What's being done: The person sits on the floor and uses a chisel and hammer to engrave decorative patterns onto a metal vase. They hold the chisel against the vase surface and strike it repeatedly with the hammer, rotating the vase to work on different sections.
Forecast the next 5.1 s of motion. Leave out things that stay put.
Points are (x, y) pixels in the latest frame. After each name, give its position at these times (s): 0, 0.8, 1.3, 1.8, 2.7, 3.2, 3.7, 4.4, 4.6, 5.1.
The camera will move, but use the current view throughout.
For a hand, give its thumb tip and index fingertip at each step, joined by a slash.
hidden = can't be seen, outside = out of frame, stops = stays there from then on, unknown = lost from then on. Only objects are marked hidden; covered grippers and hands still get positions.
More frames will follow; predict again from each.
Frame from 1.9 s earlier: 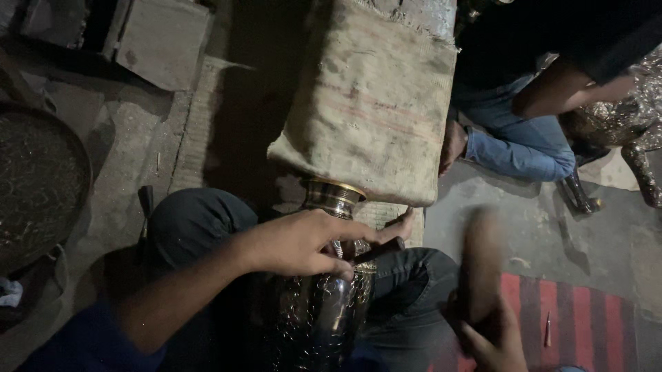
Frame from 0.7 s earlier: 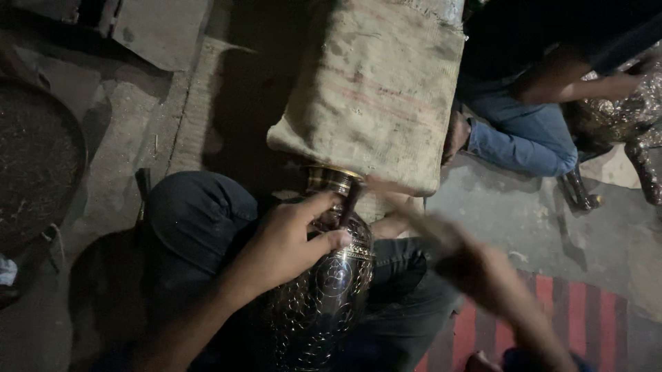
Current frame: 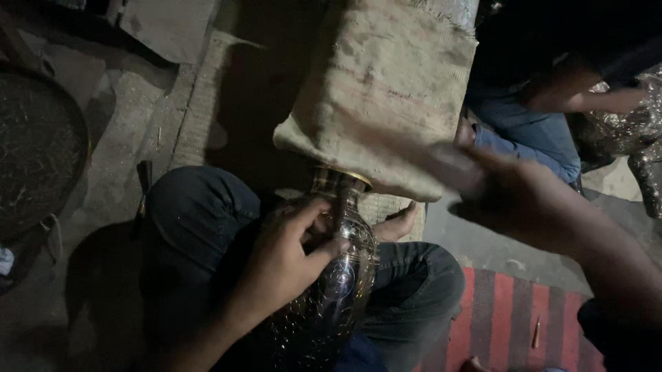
small metal chisel: (339, 210) (361, 223) (367, 256) (360, 219) (316, 236) (323, 235) (368, 256) (369, 276) (333, 230) (337, 230)
flat wooden mallet stick: (416, 155) (454, 164) (507, 288) (419, 246) (387, 170) (390, 182) (482, 255) (495, 331) (425, 273) (410, 198)
left hand: (347, 245)/(338, 209) (355, 258)/(357, 225) (362, 284)/(384, 256) (354, 252)/(356, 220) (335, 258)/(321, 239) (336, 266)/(327, 245) (358, 283)/(371, 247) (367, 290)/(407, 256) (341, 263)/(341, 232) (338, 269)/(338, 239)
right hand: (454, 205)/(465, 137) (459, 244)/(453, 183) (470, 321)/(483, 286) (443, 288)/(449, 251) (471, 201)/(441, 151) (467, 216)/(444, 164) (468, 306)/(479, 260) (455, 338)/(478, 311) (431, 316)/(449, 281) (450, 237)/(452, 180)

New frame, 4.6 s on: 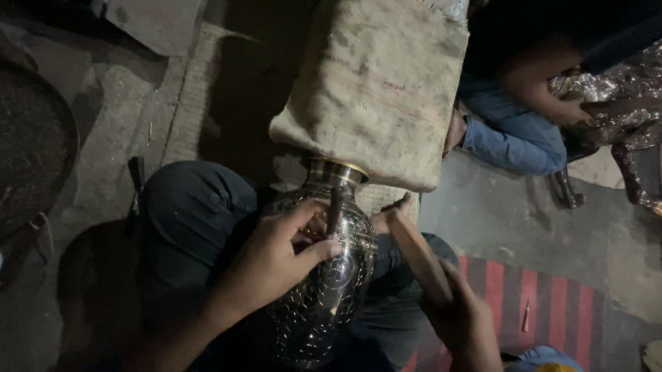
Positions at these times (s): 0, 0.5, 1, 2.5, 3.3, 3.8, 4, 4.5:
small metal chisel: (333, 214) (337, 215) (304, 235) (381, 268) (390, 301) (387, 292) (336, 245) (318, 244)
flat wooden mallet stick: (419, 256) (406, 182) (372, 161) (484, 293) (411, 339) (455, 344) (453, 309) (505, 159)
left hand: (342, 245)/(341, 216) (339, 252)/(338, 223) (326, 257)/(313, 245) (355, 290)/(382, 260) (354, 306)/(392, 298) (347, 299)/(380, 284) (348, 268)/(359, 229) (333, 269)/(323, 245)
right hand: (426, 296)/(442, 263) (445, 218)/(445, 163) (451, 202)/(431, 163) (449, 321)/(465, 291) (400, 352)/(418, 330) (446, 343)/(440, 321) (440, 335)/(447, 305) (448, 251)/(452, 213)

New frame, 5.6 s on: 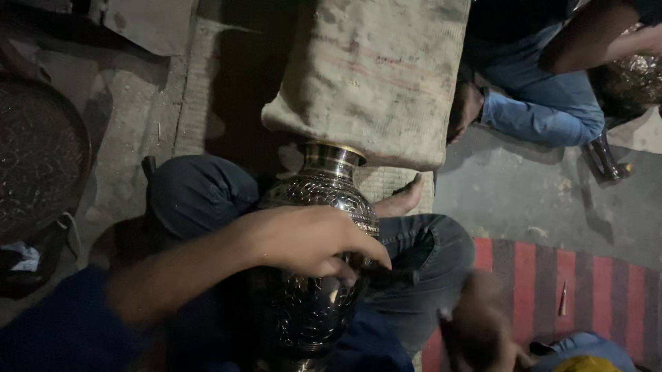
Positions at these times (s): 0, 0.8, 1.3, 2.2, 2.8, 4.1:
small metal chisel: (387, 273) (397, 262) (360, 236) (345, 228) (383, 253) (229, 168)
flat wooden mallet stick: (480, 310) (444, 295) (481, 242) (425, 195) (493, 280) (413, 251)
left hand: (352, 285)/(389, 268) (361, 278)/(397, 258) (356, 257)/(367, 220) (350, 253)/(347, 221) (362, 276)/(390, 244) (259, 167)/(242, 136)
right hand: (449, 305)/(468, 274) (437, 309)/(454, 285) (464, 286)/(475, 241) (480, 227)/(472, 184) (454, 297)/(470, 269) (380, 289)/(399, 255)

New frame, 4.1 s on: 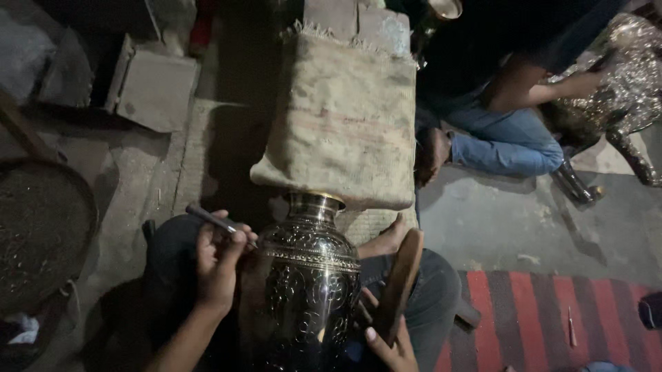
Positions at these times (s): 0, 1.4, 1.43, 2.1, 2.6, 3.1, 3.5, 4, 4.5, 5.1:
small metal chisel: (219, 222) (347, 293) (344, 291) (279, 263) (279, 270) (325, 275) (335, 274) (355, 283) (340, 265) (286, 270)
flat wooden mallet stick: (397, 287) (474, 320) (423, 302) (393, 226) (334, 215) (417, 242) (435, 285) (436, 297) (480, 249) (373, 211)
left hand: (245, 219)/(231, 194) (320, 311)/(351, 285) (320, 311)/(351, 283) (300, 286)/(292, 258) (301, 289)/(290, 277) (320, 299)/(327, 261) (321, 305)/(337, 264) (327, 303)/(360, 276) (322, 293)/(342, 255) (304, 286)/(292, 269)
right hand: (369, 328)/(386, 294) (439, 333)/(453, 303) (438, 332)/(455, 299) (444, 266)/(425, 220) (403, 228)/(374, 183) (463, 284)/(451, 229) (491, 309)/(491, 288) (425, 339)/(445, 296) (462, 295)/(470, 271) (444, 231)/(418, 192)

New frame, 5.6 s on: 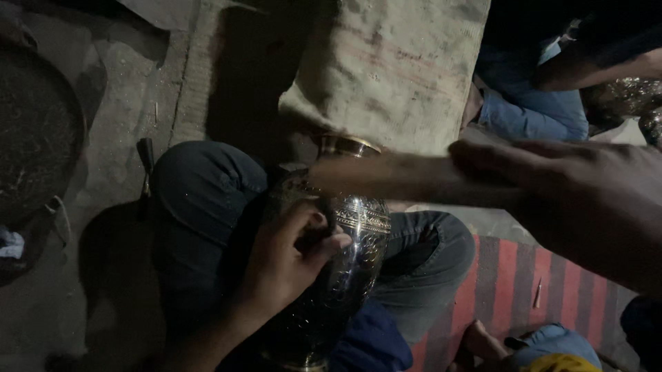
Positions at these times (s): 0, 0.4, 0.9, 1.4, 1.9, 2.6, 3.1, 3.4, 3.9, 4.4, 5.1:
small metal chisel: (329, 217) (378, 224) (399, 230) (364, 203) (318, 205) (326, 206) (362, 205) (386, 202) (393, 206) (349, 184) (319, 199)
flat wooden mallet stick: (416, 180) (453, 200) (544, 228) (472, 186) (405, 125) (407, 150) (443, 189) (431, 220) (524, 183) (437, 125) (391, 148)
left hand: (347, 240)/(335, 217) (366, 247)/(374, 219) (363, 255)/(396, 224) (362, 232)/(367, 195) (337, 234)/(324, 213) (345, 232)/(331, 209) (361, 233)/(361, 203) (368, 233)/(393, 190) (371, 235)/(404, 195) (355, 220)/(353, 178) (343, 221)/(320, 198)
right hand: (495, 200)/(480, 141) (500, 239)/(500, 208) (465, 269)/(482, 251) (496, 240)/(496, 198) (478, 186)/(454, 146) (484, 173)/(459, 129) (512, 225)/(498, 181) (453, 254)/(452, 211) (475, 245)/(491, 215) (484, 189)/(471, 146) (459, 145)/(455, 71)

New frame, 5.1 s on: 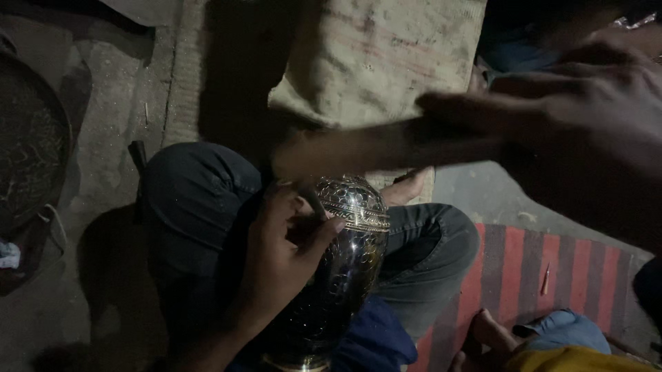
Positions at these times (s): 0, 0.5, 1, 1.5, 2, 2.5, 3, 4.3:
small metal chisel: (314, 202) (384, 204) (394, 222) (399, 226) (399, 229) (357, 181) (366, 188) (306, 220)
flat wooden mallet stick: (388, 147) (440, 222) (469, 244) (489, 286) (535, 262) (452, 157) (482, 175) (378, 180)
left hand: (340, 224)/(316, 201) (361, 238)/(387, 190) (360, 250)/(404, 214) (361, 247)/(400, 222) (362, 242)/(402, 218) (351, 218)/(358, 179) (349, 229)/(358, 193) (318, 256)/(311, 229)
right hand: (461, 141)/(455, 60) (460, 246)/(456, 213) (481, 281)/(483, 251) (460, 306)/(492, 271) (461, 287)/(475, 264) (545, 208)/(485, 198) (478, 214)/(470, 165) (438, 203)/(437, 137)

